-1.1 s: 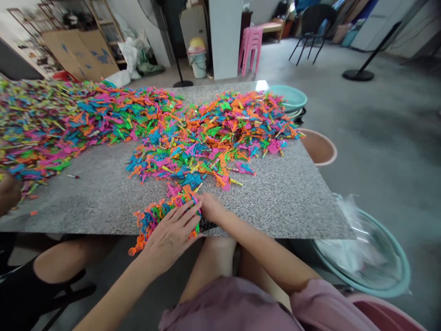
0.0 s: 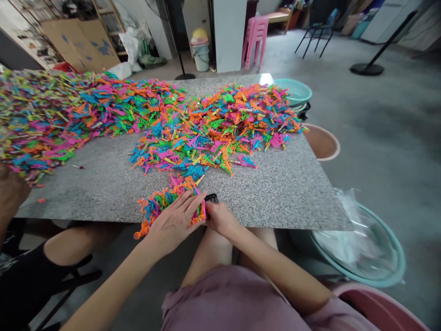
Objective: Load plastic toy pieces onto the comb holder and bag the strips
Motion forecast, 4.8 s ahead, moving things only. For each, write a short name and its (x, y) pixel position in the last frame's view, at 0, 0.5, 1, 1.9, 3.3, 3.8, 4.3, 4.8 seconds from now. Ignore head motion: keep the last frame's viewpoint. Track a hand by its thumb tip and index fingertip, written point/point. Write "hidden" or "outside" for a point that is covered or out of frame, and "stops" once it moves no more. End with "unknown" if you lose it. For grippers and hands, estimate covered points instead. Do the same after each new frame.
green and orange plastic toy: hidden (227, 166) (225, 187) (224, 191) (197, 190) hidden hidden hidden
orange plastic toy: hidden hidden (231, 157) (231, 157) (235, 167) (207, 209) (201, 211) (203, 210)
pink and blue plastic toy: (245, 162) (245, 162) (245, 162) (245, 162) (245, 162) (245, 162) (244, 158) (222, 188)
left hand: (202, 218)/(207, 200) (204, 216)/(204, 207) (198, 220)/(203, 209) (200, 220)/(203, 207) (201, 219)/(206, 207) (202, 218)/(209, 200) (203, 219)/(206, 207) (199, 223)/(204, 211)
right hand: (208, 219)/(205, 213) (217, 194)/(217, 184) (225, 178)/(220, 180) (209, 197)/(212, 194) (224, 186)/(225, 185) (209, 215)/(206, 210) (235, 165)/(246, 159) (212, 198)/(211, 197)

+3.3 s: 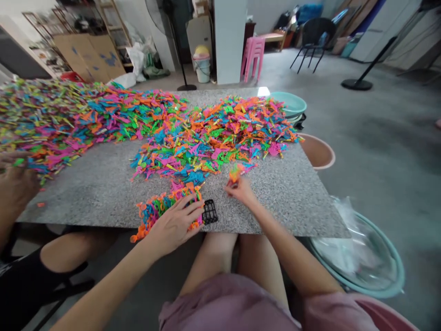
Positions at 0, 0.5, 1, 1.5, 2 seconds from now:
orange plastic toy: (235, 174) (207, 215) (202, 217) (204, 215) hidden
pink and blue plastic toy: (247, 167) (247, 167) (243, 166) (222, 194) (201, 198)
right hand: (223, 193)/(225, 192) (209, 222)/(206, 216) (234, 173)/(245, 166) (212, 205)/(211, 203) (202, 204)/(197, 202)

